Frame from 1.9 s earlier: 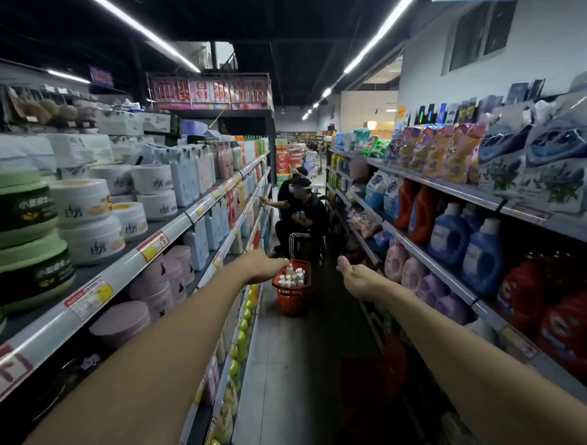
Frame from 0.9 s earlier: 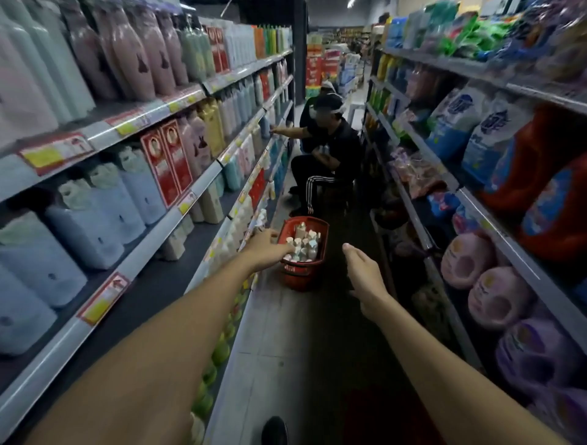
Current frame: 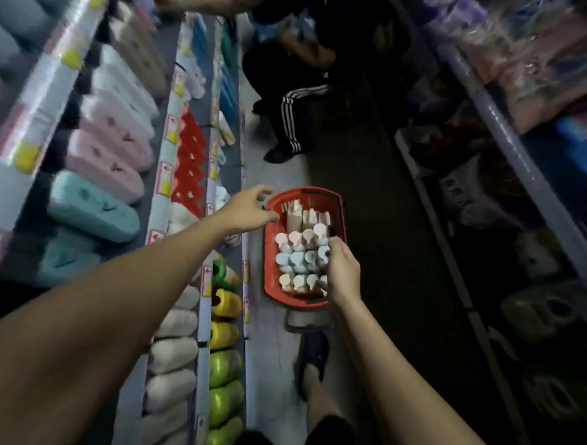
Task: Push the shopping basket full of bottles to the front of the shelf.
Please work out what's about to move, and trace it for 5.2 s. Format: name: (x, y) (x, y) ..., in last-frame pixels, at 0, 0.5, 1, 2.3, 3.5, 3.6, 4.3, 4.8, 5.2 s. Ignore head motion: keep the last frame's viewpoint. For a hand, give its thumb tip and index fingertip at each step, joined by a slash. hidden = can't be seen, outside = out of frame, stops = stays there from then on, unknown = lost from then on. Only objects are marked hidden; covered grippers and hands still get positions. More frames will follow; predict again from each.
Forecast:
red shopping basket: (304, 250) (304, 250) (306, 256) (314, 252) (364, 327) (375, 339) outside outside outside
left hand: (281, 215)/(273, 190) (297, 192)/(300, 179) (309, 201)/(313, 190) (284, 211)/(281, 198) (355, 244)/(356, 240) (373, 252)/(374, 247) (529, 427)/(525, 421) unknown
right hand: (328, 239)/(322, 238) (329, 234)/(332, 239) (317, 286)/(326, 306) (361, 273)/(373, 276) (422, 403)/(424, 423) (429, 428)/outside outside unknown

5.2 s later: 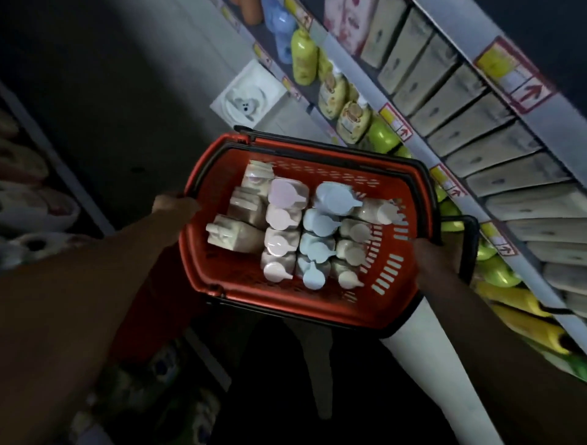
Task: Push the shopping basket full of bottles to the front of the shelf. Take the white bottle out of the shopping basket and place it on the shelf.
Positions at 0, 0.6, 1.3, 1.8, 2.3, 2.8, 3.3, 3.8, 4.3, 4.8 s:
red shopping basket: (317, 248) (315, 200) (317, 194) (312, 195) stops
white pump bottle: (335, 199) (335, 199) (335, 199) (335, 199) (335, 199) (335, 199) (327, 181) (324, 184) (315, 169) (247, 113)

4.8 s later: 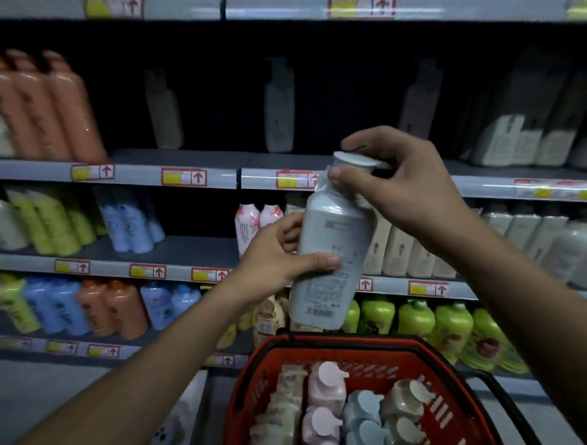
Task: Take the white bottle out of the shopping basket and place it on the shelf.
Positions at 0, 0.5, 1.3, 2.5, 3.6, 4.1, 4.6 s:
white pump bottle: (334, 246) (296, 206) (257, 104) (277, 109) (277, 112) (276, 110) (278, 116)
left hand: (337, 264)/(323, 223) (300, 209)/(287, 176) (258, 125)/(245, 102) (284, 130)/(267, 124) (268, 140)/(263, 129) (271, 136)/(257, 121) (318, 214)/(313, 199)
right hand: (333, 167)/(343, 141) (294, 243)/(306, 197) (260, 124)/(263, 94) (280, 140)/(295, 134) (279, 140)/(291, 139) (286, 132)/(296, 128) (335, 202)/(334, 195)

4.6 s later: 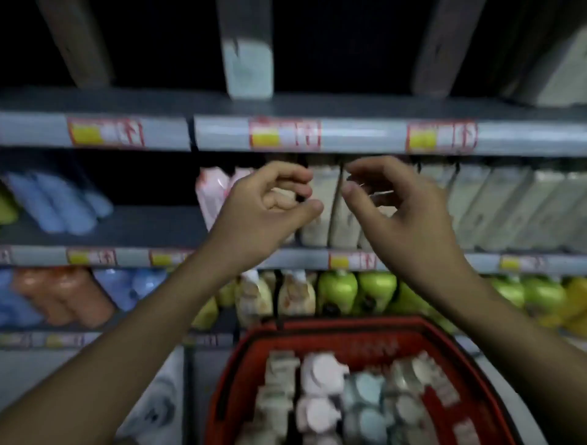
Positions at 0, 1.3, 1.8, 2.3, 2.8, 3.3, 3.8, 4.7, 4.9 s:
white pump bottle: (362, 391) (414, 374) (395, 340) (382, 328) (364, 227) outside (228, 24) (245, 32) (242, 22)
left hand: (319, 202)/(311, 179) (403, 432)/(390, 345) (384, 353)/(363, 310) (369, 350)/(362, 296) (342, 285)/(312, 199) (249, 98)/(196, 9) (227, 66)/(201, 14) (247, 82)/(216, 33) (242, 59)/(205, 19)
right hand: (346, 184)/(345, 171) (404, 319)/(436, 326) (421, 303)/(418, 306) (392, 327)/(376, 315) (374, 250)/(376, 218) (259, 63)/outside (239, 36)/(247, 17) (259, 78)/(274, 60) (266, 47)/(289, 17)

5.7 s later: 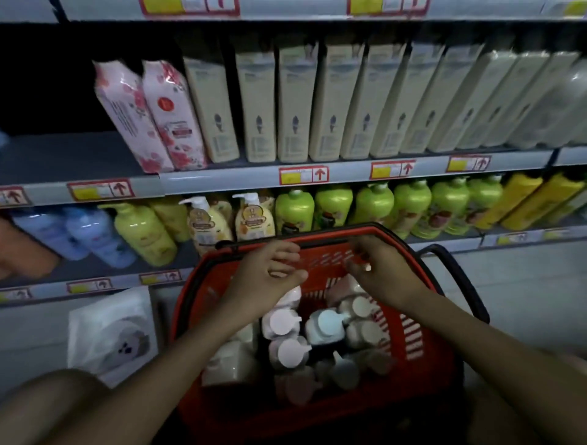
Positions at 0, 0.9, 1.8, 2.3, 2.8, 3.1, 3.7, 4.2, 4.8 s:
white pump bottle: (326, 327) (320, 305) (287, 218) (212, 59) outside outside outside outside outside
left hand: (309, 273)/(303, 250) (317, 288)/(309, 248) (286, 224)/(282, 194) (210, 145)/(205, 85) (185, 87)/(167, 21) outside outside outside outside
right hand: (348, 264)/(349, 249) (319, 270)/(351, 273) (297, 248)/(288, 225) (231, 133)/(241, 97) (144, 38)/(198, 13) outside outside outside outside

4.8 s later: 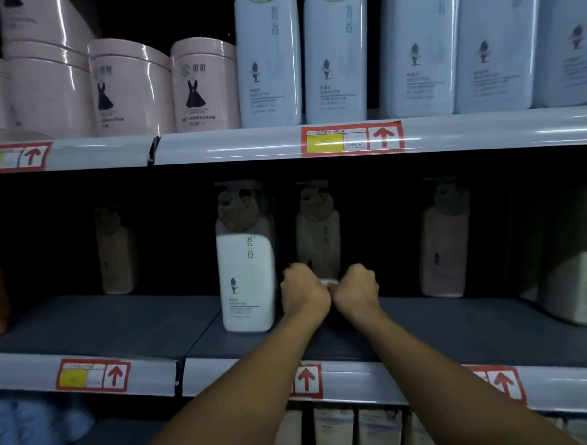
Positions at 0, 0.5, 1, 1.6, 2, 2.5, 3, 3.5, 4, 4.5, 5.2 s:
white pump bottle: hidden hidden hidden hidden hidden hidden outside outside outside outside (319, 263)
left hand: (318, 283)/(303, 277) (323, 288)/(305, 281) outside outside outside outside outside outside outside outside (327, 298)/(311, 275)
right hand: (333, 287)/(343, 293) (327, 287)/(345, 274) outside outside unknown

